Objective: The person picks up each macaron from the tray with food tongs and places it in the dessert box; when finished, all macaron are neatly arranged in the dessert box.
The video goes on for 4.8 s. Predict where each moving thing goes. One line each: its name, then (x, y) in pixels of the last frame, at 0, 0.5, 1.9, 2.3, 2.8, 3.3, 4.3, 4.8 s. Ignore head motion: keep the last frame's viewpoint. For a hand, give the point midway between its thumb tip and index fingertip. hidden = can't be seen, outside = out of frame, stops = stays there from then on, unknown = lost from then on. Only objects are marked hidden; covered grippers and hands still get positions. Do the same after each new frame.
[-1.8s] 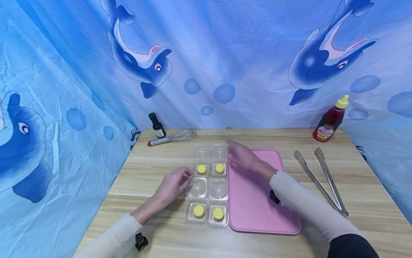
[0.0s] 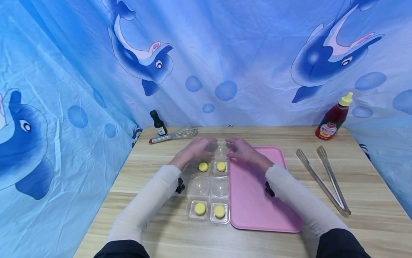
clear plastic dessert box lid: (221, 149) (221, 148) (219, 150) (217, 156) (219, 156) (220, 161) (220, 166) (221, 165)
left hand: (212, 148) (214, 147) (209, 148) (205, 155) (211, 156) (213, 162) (214, 166) (214, 165)
right hand: (223, 148) (223, 147) (223, 151) (218, 155) (220, 154) (221, 160) (221, 166) (221, 166)

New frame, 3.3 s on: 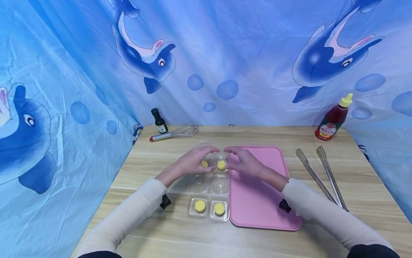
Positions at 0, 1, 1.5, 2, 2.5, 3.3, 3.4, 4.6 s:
left hand: (214, 160) (215, 164) (215, 164) (215, 163) (214, 164) (213, 161) (211, 155) (191, 144)
right hand: (222, 158) (221, 164) (221, 164) (221, 164) (220, 165) (221, 162) (220, 157) (210, 144)

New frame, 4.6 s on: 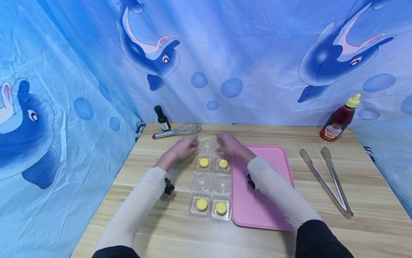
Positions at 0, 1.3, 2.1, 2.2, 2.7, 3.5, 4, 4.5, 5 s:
clear plastic dessert box lid: (206, 145) (207, 140) (206, 145) (207, 146) (207, 147) (205, 151) (204, 155) (204, 161) (204, 162)
left hand: (194, 142) (201, 135) (200, 146) (200, 148) (200, 143) (197, 149) (196, 155) (197, 159) (196, 161)
right hand: (213, 143) (209, 138) (210, 140) (210, 142) (210, 145) (206, 152) (205, 156) (203, 160) (203, 162)

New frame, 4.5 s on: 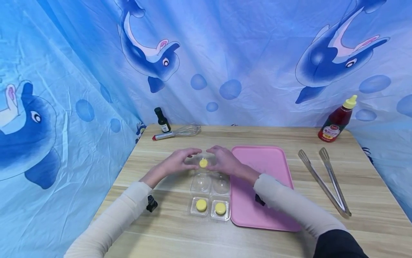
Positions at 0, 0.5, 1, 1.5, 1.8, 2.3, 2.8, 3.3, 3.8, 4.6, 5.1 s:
clear plastic dessert box lid: (202, 183) (202, 183) (202, 183) (202, 183) (202, 183) (202, 183) (202, 183) (200, 183) (200, 182) (203, 173) (204, 171)
left hand: (196, 160) (196, 162) (196, 163) (196, 160) (193, 159) (188, 175) (187, 182) (188, 183) (187, 181) (192, 172) (194, 172)
right hand: (203, 160) (202, 163) (203, 165) (205, 161) (208, 161) (205, 178) (203, 184) (202, 184) (201, 183) (204, 175) (209, 167)

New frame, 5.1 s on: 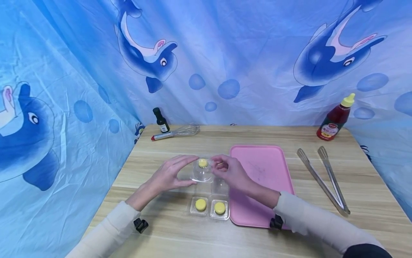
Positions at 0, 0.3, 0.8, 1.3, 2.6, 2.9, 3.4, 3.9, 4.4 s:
clear plastic dessert box lid: (203, 171) (206, 170) (206, 174) (206, 176) (200, 201) (200, 203) stops
left hand: (193, 172) (194, 170) (194, 167) (195, 173) (189, 202) (190, 205) (189, 206) stops
right hand: (207, 167) (210, 167) (212, 174) (209, 177) (199, 204) (199, 207) (198, 207) (198, 208) (199, 211)

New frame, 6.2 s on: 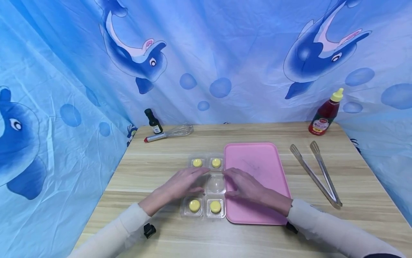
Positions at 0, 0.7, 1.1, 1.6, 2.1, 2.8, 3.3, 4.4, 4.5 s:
clear plastic dessert box lid: (216, 183) (214, 182) (214, 181) (214, 174) (214, 175) (216, 178) (217, 180) (214, 194) (214, 198)
left hand: (203, 182) (205, 182) (204, 181) (205, 175) (205, 174) (207, 174) (208, 178) (206, 197) (206, 201)
right hand: (220, 185) (220, 183) (219, 181) (218, 175) (219, 171) (222, 180) (222, 182) (215, 197) (214, 201)

